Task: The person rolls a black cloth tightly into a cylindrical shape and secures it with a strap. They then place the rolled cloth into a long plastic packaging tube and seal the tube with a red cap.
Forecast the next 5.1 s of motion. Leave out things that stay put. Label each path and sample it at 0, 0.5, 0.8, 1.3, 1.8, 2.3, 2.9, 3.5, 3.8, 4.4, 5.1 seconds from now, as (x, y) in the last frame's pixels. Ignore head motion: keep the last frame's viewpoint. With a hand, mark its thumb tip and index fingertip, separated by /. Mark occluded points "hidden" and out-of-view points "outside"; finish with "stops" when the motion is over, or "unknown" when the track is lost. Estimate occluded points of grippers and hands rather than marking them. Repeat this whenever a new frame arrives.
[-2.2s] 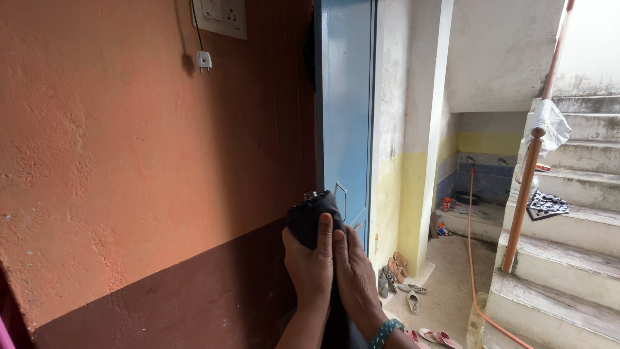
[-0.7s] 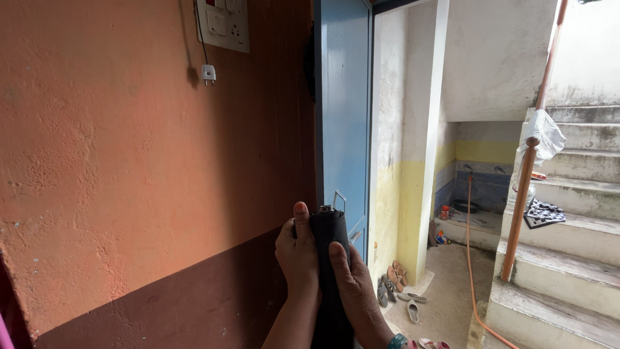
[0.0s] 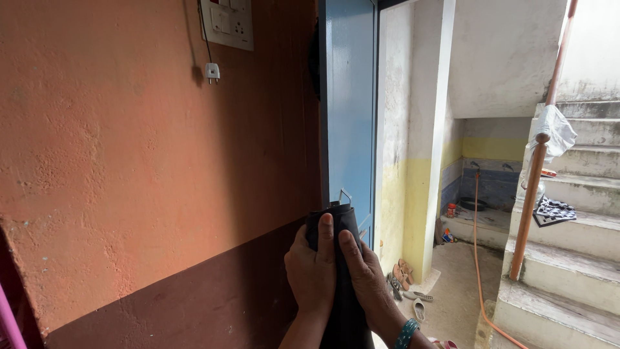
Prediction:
black folding umbrella: (346, 296) (341, 298) (338, 295) (329, 298) (326, 296) (336, 306) (349, 311) (350, 302) (354, 291) (347, 288) (368, 280)
left hand: (328, 218)/(331, 236) (345, 227)/(339, 234) (332, 224)/(334, 229) (316, 217)/(301, 221) (327, 227)/(326, 220) (348, 233)/(336, 227) (350, 231)/(345, 224) (350, 222)/(334, 219) (357, 220)/(348, 217) (350, 219)/(331, 217) (379, 226)/(366, 221)
right hand: (349, 236)/(332, 243) (356, 239)/(332, 256) (349, 236)/(321, 260) (322, 275)/(330, 267) (327, 275)/(330, 278) (323, 293)/(319, 282) (335, 301)/(330, 291) (324, 290)/(339, 259) (333, 285)/(335, 280) (324, 301)/(337, 274) (346, 289)/(349, 279)

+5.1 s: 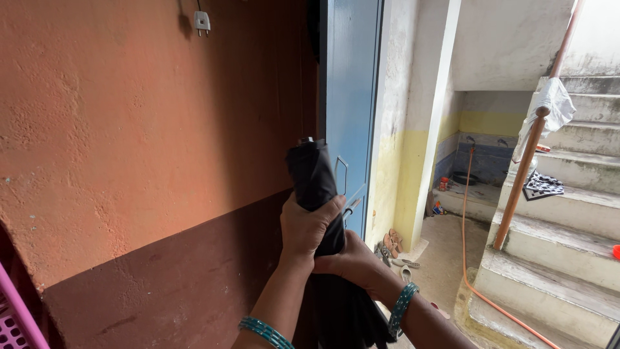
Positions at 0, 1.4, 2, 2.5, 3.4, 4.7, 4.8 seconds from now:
black folding umbrella: (332, 254) (295, 249) (301, 245) (296, 255) (287, 248) (245, 261) (246, 262)
left hand: (342, 199)/(327, 194) (290, 186)/(283, 189) (302, 199)/(287, 201) (303, 221)/(305, 221) (293, 223)/(294, 225) (242, 227)/(240, 229) (244, 227)/(242, 229)
right hand: (311, 267)/(312, 255) (287, 274)/(291, 265) (291, 280)/(295, 264) (299, 279)/(297, 256) (287, 280)/(295, 260) (313, 232)/(292, 236) (298, 232)/(289, 233)

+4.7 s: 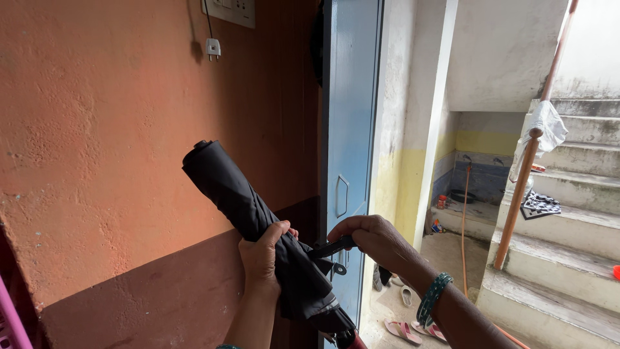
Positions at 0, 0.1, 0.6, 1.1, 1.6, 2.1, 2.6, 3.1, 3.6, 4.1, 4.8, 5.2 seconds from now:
black folding umbrella: (286, 257) (287, 257) (299, 252) (314, 248) (297, 252) (297, 250) (304, 249) (305, 250) (300, 257) (313, 249) stops
left hand: (286, 223)/(284, 225) (288, 223)/(286, 225) (306, 220)/(302, 223) (320, 216)/(315, 218) (294, 204)/(286, 216) (285, 205)/(286, 219) (302, 219)/(304, 207) (316, 230)/(316, 229) (304, 227)/(295, 229) (303, 209)/(302, 222) (323, 226)/(324, 208) (324, 230)/(320, 221)
right hand: (355, 237)/(333, 239) (340, 235)/(331, 235) (338, 252)/(341, 248) (338, 248)/(346, 248) (309, 254)/(312, 251) (309, 272)/(320, 252) (315, 276)/(320, 252) (343, 243)/(344, 243) (311, 259)/(315, 263) (326, 264)/(332, 253) (329, 265)/(335, 244) (340, 247)/(332, 238)

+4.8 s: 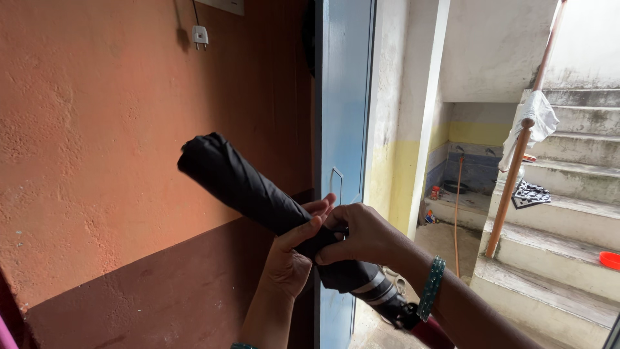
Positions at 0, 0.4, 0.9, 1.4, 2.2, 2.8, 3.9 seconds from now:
black folding umbrella: (312, 242) (308, 245) (301, 250) (309, 247) (318, 248) (319, 253) (323, 253)
left hand: (319, 222)/(320, 204) (319, 226)/(315, 217) (314, 234)/(310, 228) (299, 216)/(304, 220) (317, 220)/(308, 216) stops
right hand: (325, 261)/(330, 240) (335, 243)/(327, 234) (326, 248)/(337, 247) (317, 255)/(325, 241) (343, 238)/(345, 239) (338, 242)/(339, 240) (334, 252)/(332, 248)

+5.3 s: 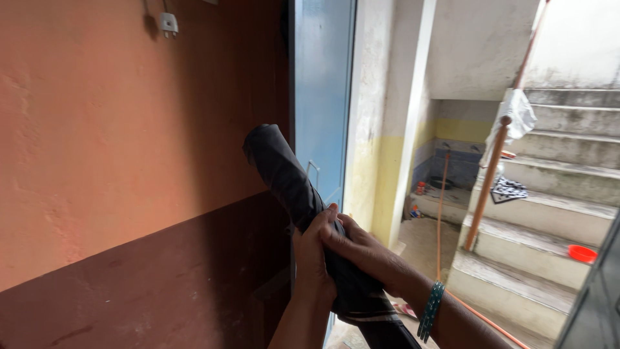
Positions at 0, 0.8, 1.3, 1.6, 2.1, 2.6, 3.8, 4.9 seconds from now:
black folding umbrella: (334, 244) (454, 284) outside outside hidden hidden hidden hidden
left hand: (330, 211)/(331, 211) (427, 202)/(408, 195) outside outside unknown
right hand: (329, 229)/(337, 220) (445, 312)/(445, 279) outside outside unknown

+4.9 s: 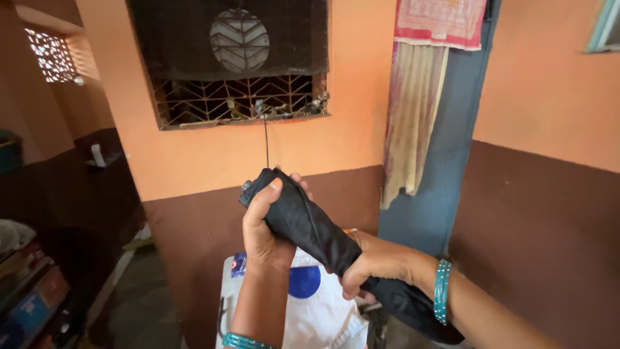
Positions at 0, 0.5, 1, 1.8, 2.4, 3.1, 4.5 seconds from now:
black folding umbrella: (347, 258) (360, 195) (364, 182) (355, 185) (360, 184) (354, 204) (362, 203)
long printed plastic sleeve: (266, 263) (266, 263) (266, 263) (266, 263) (266, 263) (266, 263) (289, 231)
left hand: (276, 186)/(280, 172) (313, 140)/(303, 141) (315, 142)/(315, 147) (295, 170)/(298, 171) (304, 189)/(303, 191) (312, 229)/(304, 232) (317, 228)/(315, 231)
right hand: (347, 294)/(335, 270) (337, 205)/(333, 190) (351, 189)/(345, 173) (343, 185)/(342, 179) (348, 188)/(346, 181) (343, 207)/(336, 201) (351, 205)/(341, 208)

